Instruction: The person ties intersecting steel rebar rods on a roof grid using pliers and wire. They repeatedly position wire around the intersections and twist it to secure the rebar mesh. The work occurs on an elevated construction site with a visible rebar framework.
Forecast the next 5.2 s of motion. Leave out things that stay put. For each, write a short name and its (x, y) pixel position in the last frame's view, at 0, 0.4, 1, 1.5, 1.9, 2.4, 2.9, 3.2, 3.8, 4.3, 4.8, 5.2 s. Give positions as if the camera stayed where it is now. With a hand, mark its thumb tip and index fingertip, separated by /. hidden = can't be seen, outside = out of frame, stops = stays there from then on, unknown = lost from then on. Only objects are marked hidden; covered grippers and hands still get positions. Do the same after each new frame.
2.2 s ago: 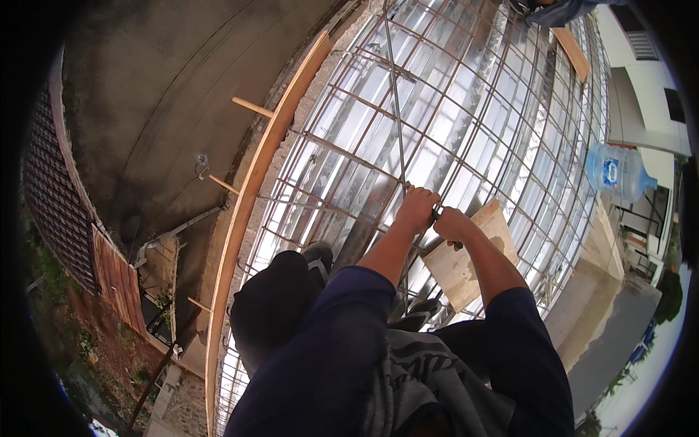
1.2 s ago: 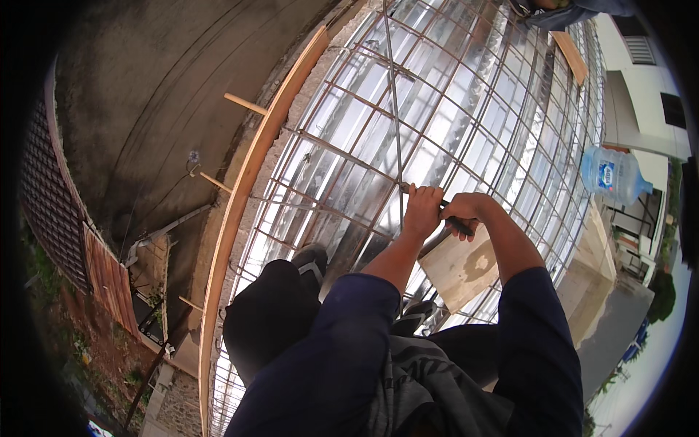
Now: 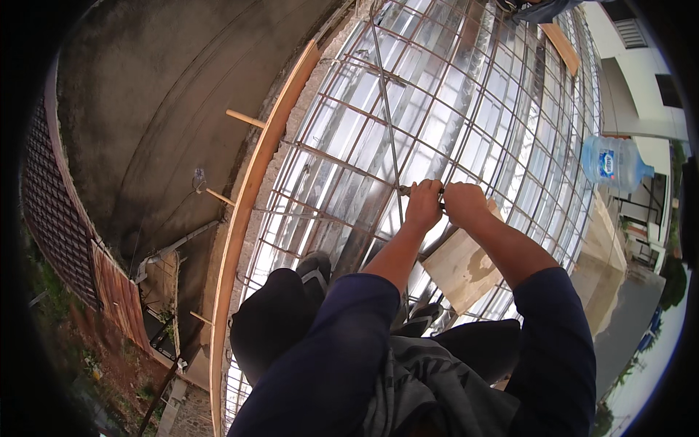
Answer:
pliers with black and orange handles: (438, 196) (436, 211) (418, 226) (484, 234) (486, 252) (488, 266) stops
thin tie wire: hidden hidden hidden (407, 169) (429, 199) (482, 258) (558, 406) (590, 436) hidden hidden hidden hidden
left hand: (443, 204)/(438, 192) (435, 214)/(438, 204) (403, 199)/(407, 204) (404, 173)/(407, 174) (427, 175)/(430, 175) (474, 215)/(478, 218) (545, 413)/(528, 411) outside unknown
right hand: (452, 209)/(455, 204) (444, 227)/(451, 221) (426, 252)/(424, 254) (484, 263)/(484, 248) (478, 269)/(489, 255) (489, 278)/(480, 277) (569, 415)/(562, 413) (599, 434)/(595, 432) unknown

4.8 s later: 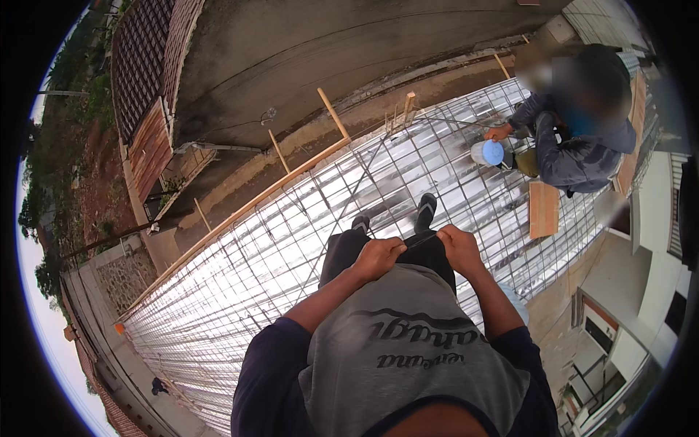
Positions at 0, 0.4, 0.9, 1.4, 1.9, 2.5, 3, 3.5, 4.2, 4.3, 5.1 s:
thin tie wire: (422, 241) (457, 242) (404, 226) (393, 220) (392, 195) (368, 177) (365, 173) (375, 162) (377, 169) stops
left hand: (402, 246)/(400, 247) (435, 248)/(435, 251) (394, 242)/(400, 244) (390, 224)/(387, 220) (383, 194)/(387, 194) (363, 172)/(364, 173) (355, 166)/(357, 168) (357, 170)/(354, 166) (360, 181)/(359, 180) (362, 187)/(360, 186) (371, 172)/(371, 174)
right hand: (439, 239)/(440, 241) (474, 234)/(477, 237) (420, 211)/(420, 196) (403, 220)/(406, 221) (399, 190)/(399, 194) (371, 181)/(370, 180) (368, 172)/(370, 174) (388, 169)/(386, 170) (393, 172)/(393, 174) (393, 176)/(395, 178) (393, 171)/(391, 172)

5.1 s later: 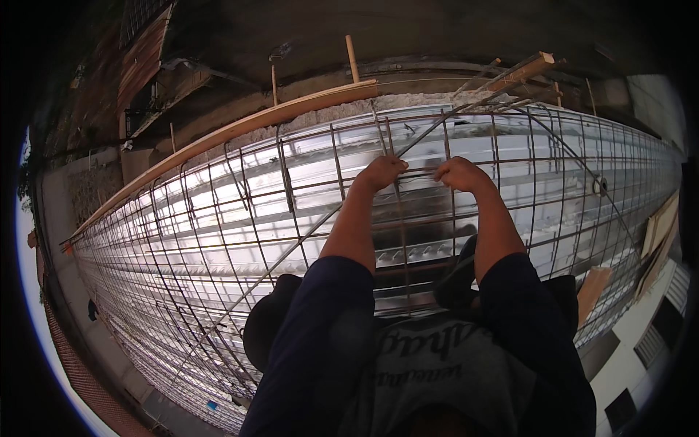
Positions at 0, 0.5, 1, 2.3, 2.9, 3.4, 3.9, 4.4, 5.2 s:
thin tie wire: (421, 172) (400, 154) (401, 173) (405, 177) (395, 164) stops
left hand: (400, 166)/(398, 170) (381, 158)/(387, 162) (404, 170)/(404, 167) (379, 159)/(381, 168) (368, 167)/(367, 160) (370, 163)/(367, 157) (369, 165)/(366, 162) (371, 169)/(365, 166) (370, 156)/(368, 157)
right hand: (443, 182)/(438, 181) (415, 144)/(418, 137) (411, 178)/(409, 180) (429, 188)/(425, 184) (422, 165)/(418, 164) (405, 167)/(405, 166) (411, 170)/(405, 167) (415, 167)/(418, 168) (412, 167)/(414, 167)

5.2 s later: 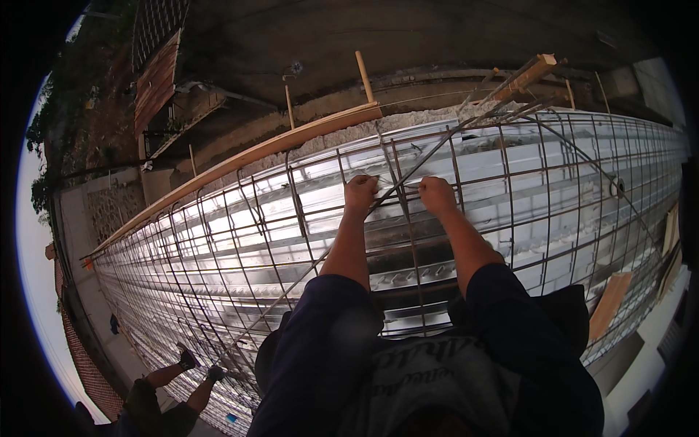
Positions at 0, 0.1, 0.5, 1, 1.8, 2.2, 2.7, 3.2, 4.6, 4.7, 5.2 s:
left hand: (378, 179)/(376, 181) (381, 179)/(379, 178) (373, 179)/(374, 184) (368, 174)/(373, 178) (397, 177)/(395, 176) (403, 193)/(394, 187) (396, 181)/(388, 180) (340, 152)/(342, 144) (372, 357)/(374, 359) (364, 353)/(369, 356) (345, 338)/(353, 344)
right hand: (421, 188)/(423, 187) (421, 185)/(423, 185) (412, 189)/(412, 191) (416, 187)/(416, 187) (391, 183)/(406, 193) (403, 180)/(403, 190) (401, 197)/(400, 188) (409, 200)/(410, 186) (481, 95)/(487, 96) (487, 94)/(492, 95) (509, 90)/(513, 86)

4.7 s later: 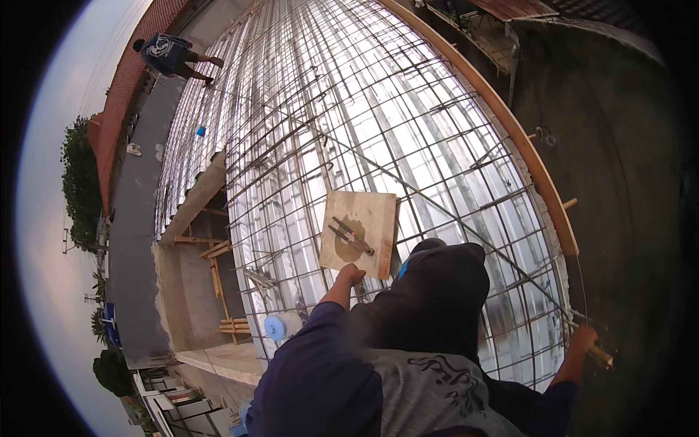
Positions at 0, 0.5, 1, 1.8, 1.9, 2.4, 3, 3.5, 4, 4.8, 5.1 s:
pliers with black and orange handles: (351, 236) (353, 242) (388, 207) (538, 315) (535, 317) (537, 307) (542, 297) (540, 297) (529, 295) (540, 301) (537, 307)
left hand: (365, 272)/(357, 275) (368, 249)/(359, 256) (382, 228)/(383, 218) (548, 274)/(551, 267) (523, 266)/(519, 259) (519, 295)/(512, 296) (518, 296)/(515, 295) (517, 296)/(514, 297) (501, 294)/(503, 289) (532, 309)/(541, 305) (525, 314)/(536, 311)
right hand: (582, 330)/(581, 334) (584, 345)/(586, 348) (574, 335)/(577, 339) (522, 334)/(519, 334) (521, 338)/(521, 333) (526, 328)/(534, 318) (529, 316)/(540, 312) (528, 313)/(539, 311) (516, 311)/(515, 318) (530, 324)/(536, 326) (523, 332)/(531, 336)

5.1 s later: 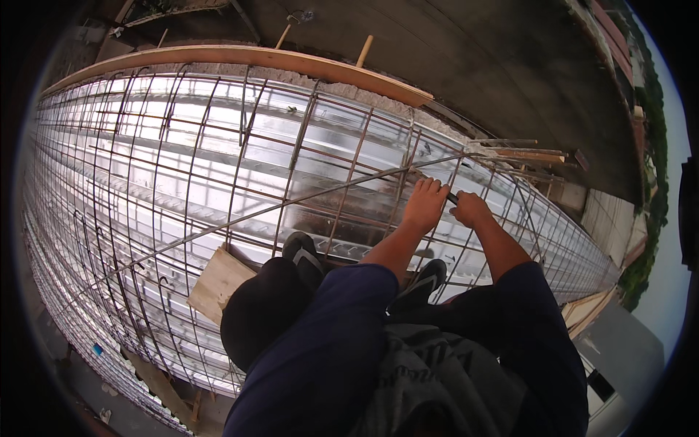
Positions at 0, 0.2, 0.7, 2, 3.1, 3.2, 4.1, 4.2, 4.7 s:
pliers with black and orange handles: (444, 193) (443, 202) (452, 176) (442, 202) (444, 200) (449, 203) (431, 194) (436, 201) (437, 199)
left hand: (438, 203)/(446, 189) (439, 202)/(444, 190) (450, 186)/(452, 179) (442, 208)/(448, 188) (447, 207)/(455, 196) (449, 205)/(458, 193) (395, 182)/(395, 182) (404, 181)/(410, 185) (398, 172)/(393, 173)
right hand: (453, 212)/(461, 205) (442, 220)/(446, 222) (463, 189)/(467, 183) (447, 219)/(449, 227) (453, 225)/(464, 212) (456, 227)/(465, 222) (445, 218)/(451, 223) (448, 224)/(453, 229) (454, 227)/(443, 208)

